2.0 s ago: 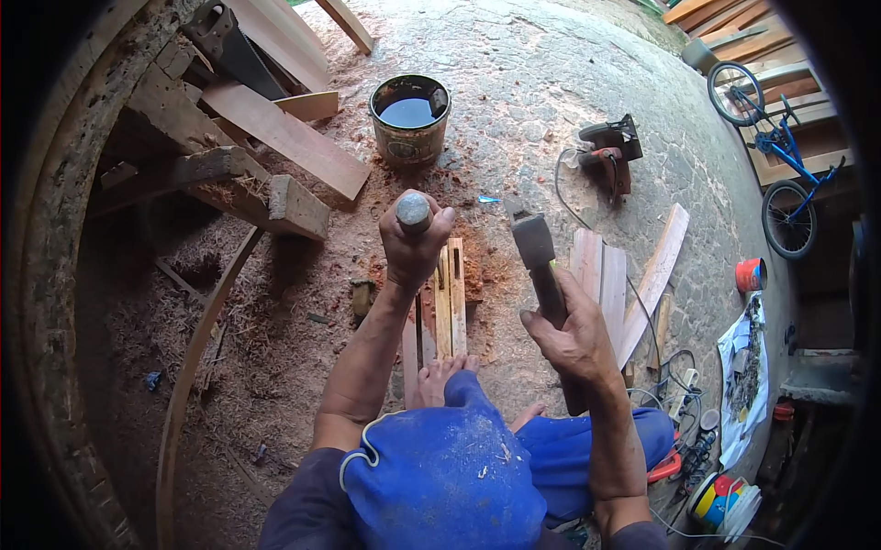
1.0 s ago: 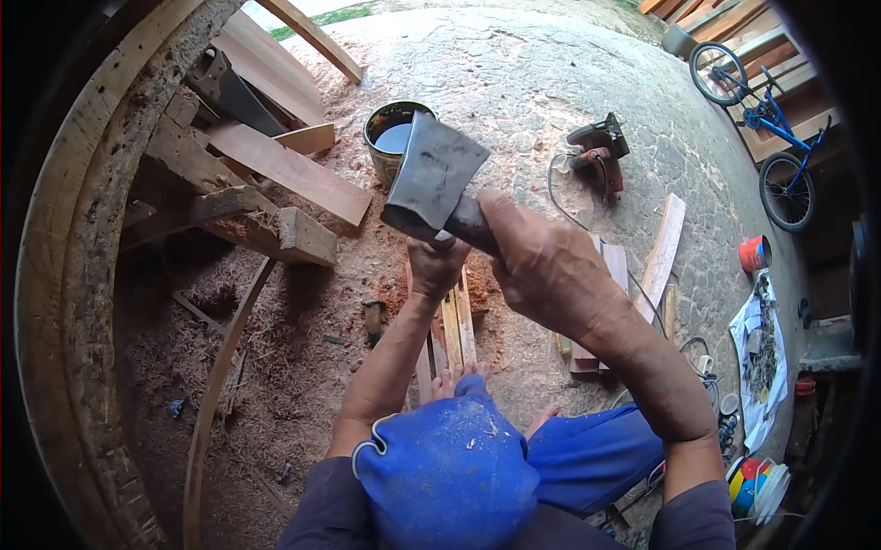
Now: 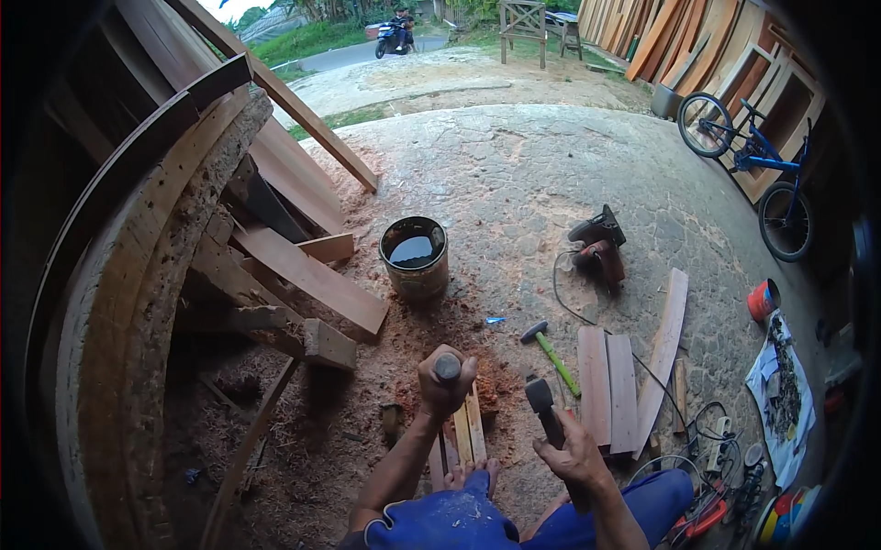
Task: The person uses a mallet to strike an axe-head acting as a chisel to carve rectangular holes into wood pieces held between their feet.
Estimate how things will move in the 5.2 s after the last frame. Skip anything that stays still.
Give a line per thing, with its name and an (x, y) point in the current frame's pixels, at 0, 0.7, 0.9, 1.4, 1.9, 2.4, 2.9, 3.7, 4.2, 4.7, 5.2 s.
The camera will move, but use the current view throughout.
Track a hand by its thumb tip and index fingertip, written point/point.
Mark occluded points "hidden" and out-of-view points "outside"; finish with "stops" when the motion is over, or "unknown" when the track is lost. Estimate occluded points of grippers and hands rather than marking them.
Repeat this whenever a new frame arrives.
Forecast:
hatchet with wooden handle: (553, 430) (558, 414) (559, 416) (538, 410) (528, 366) (465, 363) (483, 364) (545, 394) (463, 335) (544, 410) (550, 413)
wide chisel with wooden handle: (446, 375) (417, 359) (418, 363) (448, 366) (422, 361) (435, 367) (447, 373) (419, 362) (429, 361) (433, 339) (467, 324)
left hand: (471, 354)/(461, 364) (443, 342)/(435, 351) (445, 346)/(438, 355) (469, 354)/(460, 360) (449, 346)/(443, 354) (466, 358)/(453, 343) (481, 359)/(472, 343) (448, 349)/(439, 356) (456, 348)/(448, 348) (462, 340)/(451, 326) (497, 324)/(481, 322)
right hand: (534, 442)/(542, 412) (546, 434)/(548, 408) (545, 434)/(547, 408) (525, 428)/(529, 384) (520, 397)/(519, 332) (499, 381)/(479, 347) (512, 380)/(495, 341) (527, 413)/(533, 368) (486, 376)/(478, 320) (530, 427)/(541, 380) (534, 431)/(548, 380)

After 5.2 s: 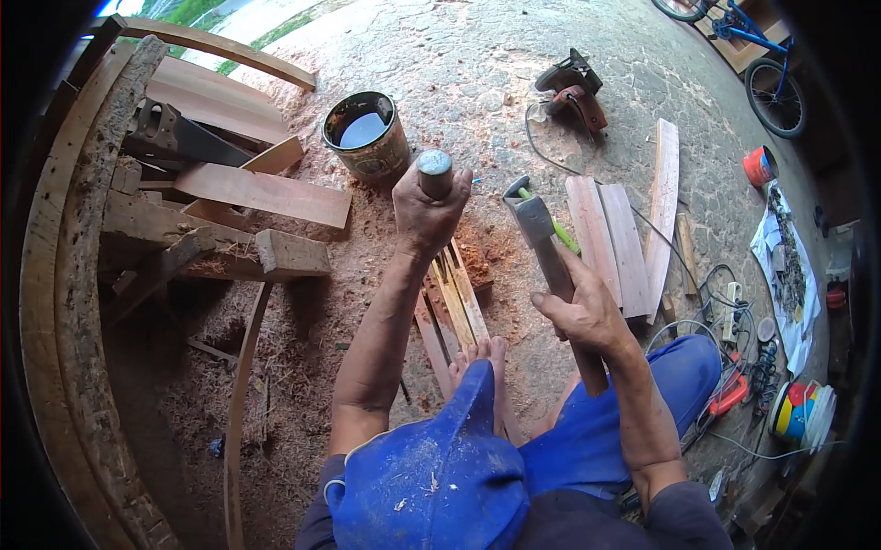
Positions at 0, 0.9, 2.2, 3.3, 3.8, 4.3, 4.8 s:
hatchet with wooden handle: (556, 275) (440, 165) (545, 258) (463, 247) (591, 266) (580, 278) (495, 243)
wide chisel with wooden handle: (435, 183) (421, 212) (430, 210) hidden (429, 195) (392, 224) (391, 223)
left hand: (471, 176)/(451, 177) (453, 202)/(441, 187) (460, 204)/(448, 211) (468, 254)/(460, 235) (461, 194)/(430, 173) (417, 197)/(410, 208) (421, 203)/(413, 210)
right hand: (541, 299)/(547, 236) (499, 217)/(482, 171) (535, 283)/(535, 225) (508, 270)/(486, 223) (569, 299)/(574, 250) (562, 308)/(564, 261) (506, 273)/(491, 210)

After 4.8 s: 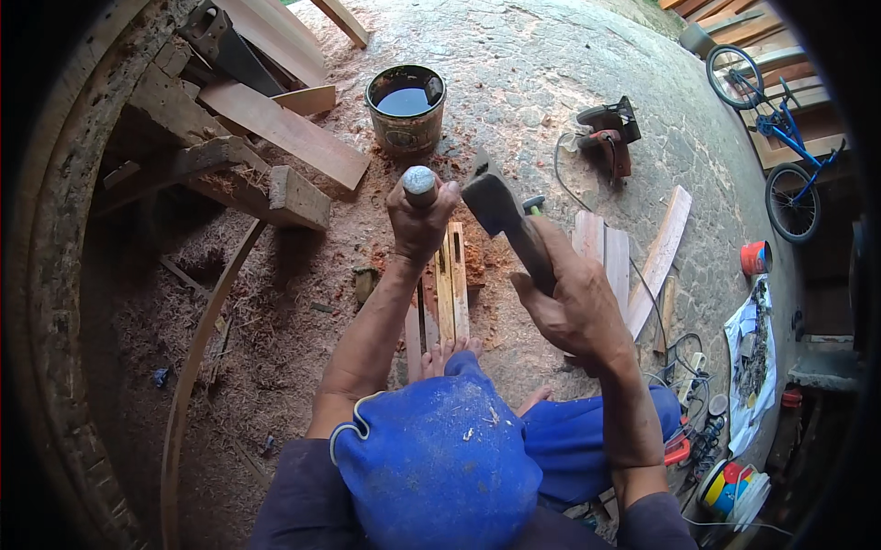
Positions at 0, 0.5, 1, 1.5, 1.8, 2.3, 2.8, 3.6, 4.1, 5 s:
hatchet with wooden handle: (526, 247) (484, 185) (515, 249) (547, 282) (544, 281) (471, 226) (486, 223) (510, 256) (533, 273) (548, 262)
wide chisel with wooden handle: (420, 197) (439, 210) (427, 190) (415, 191) (411, 207) hidden hidden (444, 278) (418, 212) (433, 205)
left hand: (456, 187)/(445, 191) (469, 198)/(460, 190) (463, 195)/(453, 202) (452, 182)/(443, 190) (448, 196)/(439, 203) (455, 217)/(441, 199) (474, 214)/(469, 208) (466, 251)/(454, 253) (452, 203)/(443, 209) (459, 198)/(447, 204)
right hand: (526, 278)/(532, 216) (520, 221)/(505, 167) (515, 278)/(513, 226) (530, 300)/(540, 249) (527, 304)/(541, 251) (513, 254)/(503, 221) (522, 254)/(518, 216) (521, 288)/(516, 240) (523, 296)/(527, 244) (528, 285)/(537, 222)

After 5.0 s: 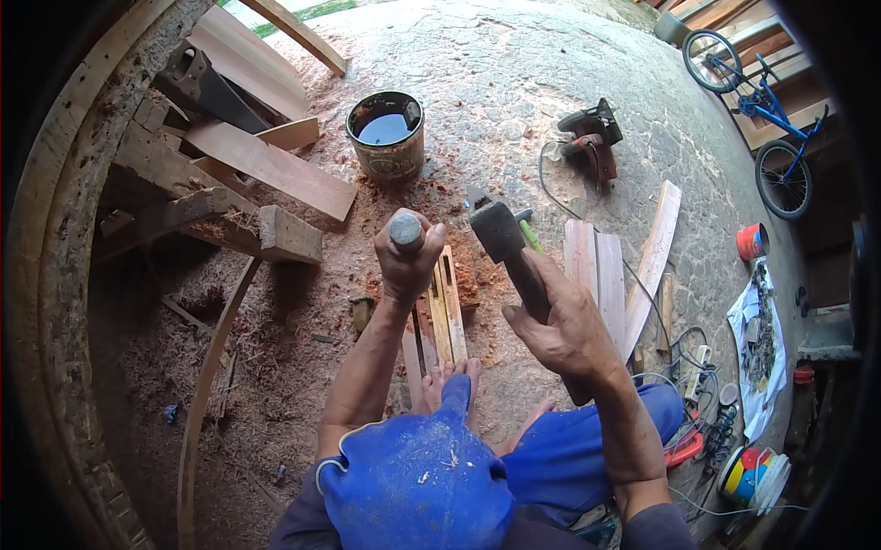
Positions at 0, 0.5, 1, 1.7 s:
hatchet with wooden handle: (526, 282) (475, 249) (619, 325) (581, 326)
wide chisel with wooden handle: (407, 241) (426, 270) (514, 272) (498, 324)
left hand: (438, 225)/(427, 232) (450, 256)/(442, 248) (537, 329)/(533, 325) (371, 304)/(355, 289)
right hand: (509, 307)/(512, 244) (506, 283)/(494, 232) (597, 333)/(608, 309) (561, 339)/(567, 313)

